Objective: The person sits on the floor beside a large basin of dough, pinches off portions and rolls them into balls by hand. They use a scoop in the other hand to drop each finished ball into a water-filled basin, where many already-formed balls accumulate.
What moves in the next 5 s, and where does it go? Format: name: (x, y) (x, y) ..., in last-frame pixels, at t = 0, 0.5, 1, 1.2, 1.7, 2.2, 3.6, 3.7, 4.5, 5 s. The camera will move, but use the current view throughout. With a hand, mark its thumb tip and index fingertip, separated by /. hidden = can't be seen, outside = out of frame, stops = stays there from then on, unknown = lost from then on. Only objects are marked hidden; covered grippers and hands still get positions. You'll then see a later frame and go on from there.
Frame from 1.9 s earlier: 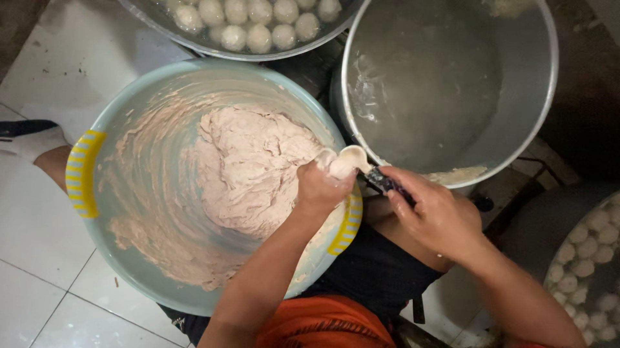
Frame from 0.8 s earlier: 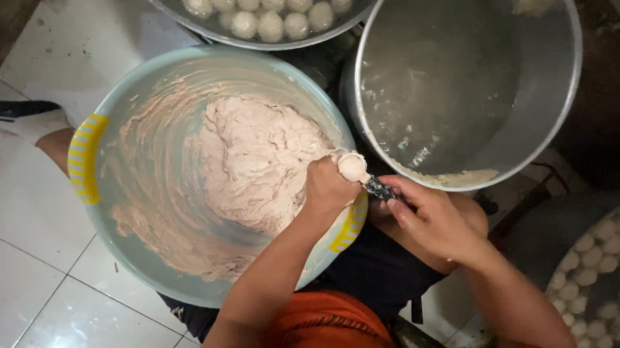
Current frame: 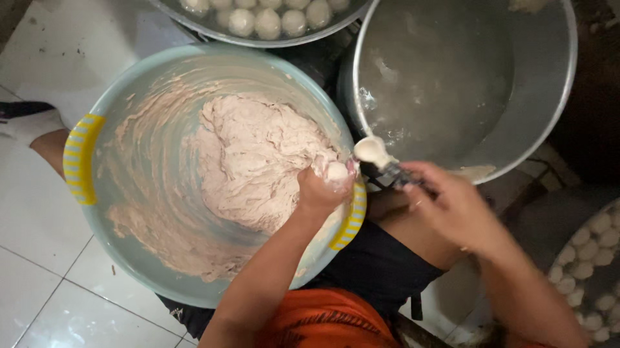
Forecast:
white scoop with black handle: (389, 166) (371, 172) (407, 112) (431, 105) (371, 175) (405, 136) (419, 128) (414, 138) (404, 125) (393, 156)
left hand: (351, 165)/(340, 170) (309, 173)/(291, 167) (330, 155)/(323, 151) (350, 149)/(347, 148) (355, 165)/(347, 159) (330, 158)/(320, 153) (344, 157)/(342, 151) (347, 157)/(341, 152) (332, 163)/(321, 159) (354, 158)/(340, 154)
right hand: (405, 188)/(402, 163) (396, 190)/(380, 172) (419, 131)/(422, 108) (439, 133)/(442, 114) (389, 191)/(382, 163) (420, 159)/(414, 137) (428, 149)/(428, 126) (424, 160)/(421, 139) (419, 148)/(413, 125) (414, 173)/(409, 153)

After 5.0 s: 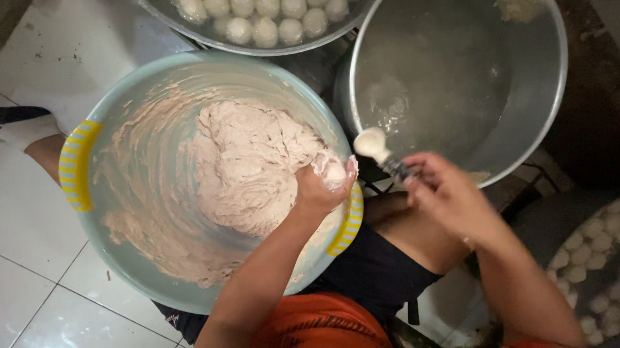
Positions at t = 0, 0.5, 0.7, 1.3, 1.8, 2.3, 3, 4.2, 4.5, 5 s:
white scoop with black handle: (389, 162) (387, 163) (407, 140) (368, 190) (435, 121) (448, 116) (393, 165) (369, 185) (384, 174) (391, 176)
pale pink dough mass: (254, 165) (254, 165) (254, 165) (254, 165) (275, 176) (280, 176) (258, 173) stops
left hand: (351, 163)/(337, 160) (336, 168)/(321, 163) (334, 169)/(330, 164) (358, 180)/(350, 171) (266, 107)/(256, 89) (247, 132)/(235, 134) (342, 170)/(337, 165) (355, 178)/(344, 165) (333, 175)/(318, 169) (348, 171)/(335, 174)
right hand: (410, 179)/(405, 159) (409, 184)/(399, 164) (421, 156)/(423, 133) (384, 208)/(373, 182) (443, 141)/(445, 115) (460, 139)/(466, 120) (406, 185)/(398, 168) (385, 205)/(376, 176) (403, 195)/(391, 167) (411, 197)/(400, 170)

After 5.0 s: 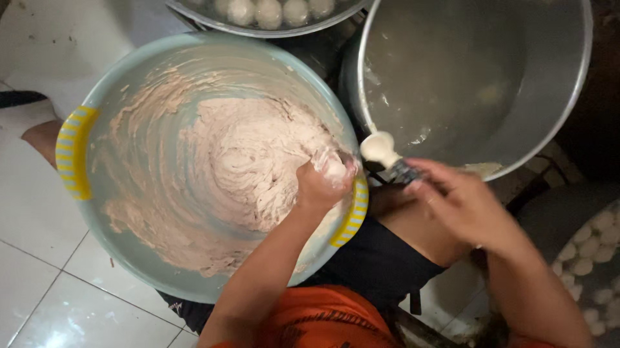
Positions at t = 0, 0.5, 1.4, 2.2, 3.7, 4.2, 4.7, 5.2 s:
white scoop with black handle: (397, 166) (378, 172) (385, 163) (424, 126) (371, 182) (411, 105) (388, 161) (406, 138)
left hand: (352, 160)/(339, 163) (340, 155)/(313, 144) (359, 155)/(354, 155) (346, 153)/(341, 151) (352, 177)/(334, 167) (313, 167)/(306, 159) (361, 153)/(352, 152) (339, 149)/(320, 143)
right hand: (417, 188)/(407, 160) (400, 189)/(383, 169) (408, 184)/(401, 162) (434, 156)/(430, 129) (392, 200)/(374, 176) (428, 128)/(424, 101) (411, 183)/(400, 161) (423, 164)/(416, 139)

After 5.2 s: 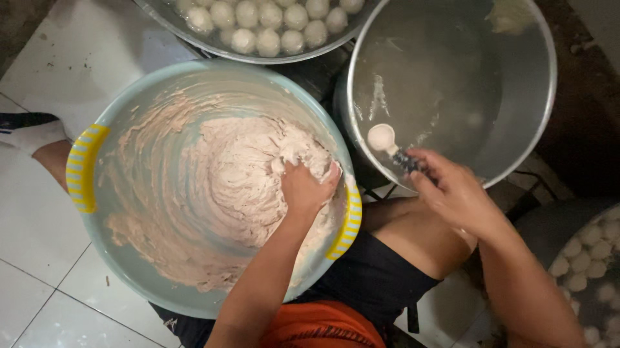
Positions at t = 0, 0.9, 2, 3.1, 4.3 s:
white scoop with black handle: (398, 156) (397, 160) (408, 148) (401, 138) (401, 150)
left hand: (335, 166)/(317, 161) (339, 169)/(328, 164) (338, 171)/(328, 165) (320, 156)/(292, 155) (334, 168)/(324, 163)
right hand: (415, 179)/(407, 156) (414, 183)/(404, 160) (422, 171)/(414, 143) (414, 159)/(409, 135) (416, 168)/(408, 142)

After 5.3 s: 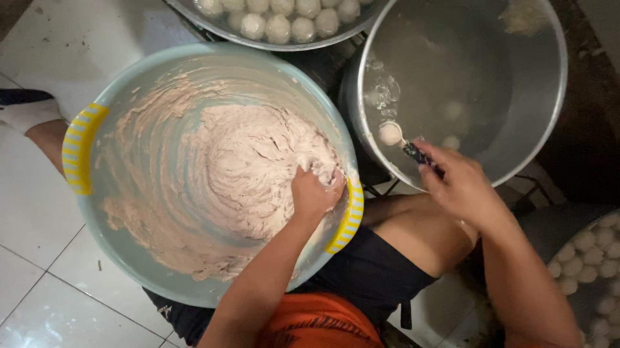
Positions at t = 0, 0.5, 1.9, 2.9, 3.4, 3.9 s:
white scoop with black handle: (409, 148) (373, 180) (385, 176) (380, 181) (407, 154) (373, 185)
left hand: (339, 169)/(335, 165) (358, 172)/(353, 169) (360, 173)/(352, 167) (358, 174)/(349, 168) (338, 165)/(329, 159) (361, 179)/(355, 173)
right hand: (422, 170)/(416, 142) (393, 206)/(386, 175) (396, 199)/(393, 166) (396, 204)/(390, 175) (423, 179)/(416, 149) (391, 209)/(384, 179)

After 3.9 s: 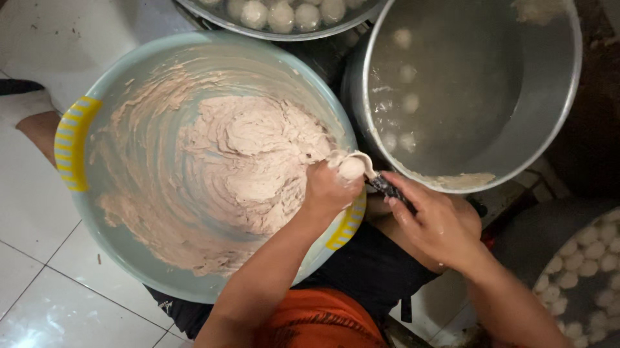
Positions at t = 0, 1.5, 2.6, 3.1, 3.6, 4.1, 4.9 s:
white scoop with black handle: (376, 180) (416, 137) (374, 178) (425, 140) (370, 188) (431, 137) (393, 159)
pale pink dough mass: (260, 162) (274, 163) (257, 162) (257, 162) (257, 162) (257, 162) (268, 164)
left hand: (363, 173)/(357, 167) (249, 154)/(230, 170) (354, 167)/(346, 161) (347, 156)/(339, 154) (355, 174)/(349, 164) (340, 159)/(337, 155) (276, 196)/(267, 191)
right hand: (394, 204)/(387, 174) (432, 159)/(424, 135) (393, 196)/(381, 174) (433, 164)/(427, 137) (393, 204)/(375, 180) (437, 164)/(434, 138) (409, 179)/(397, 155)

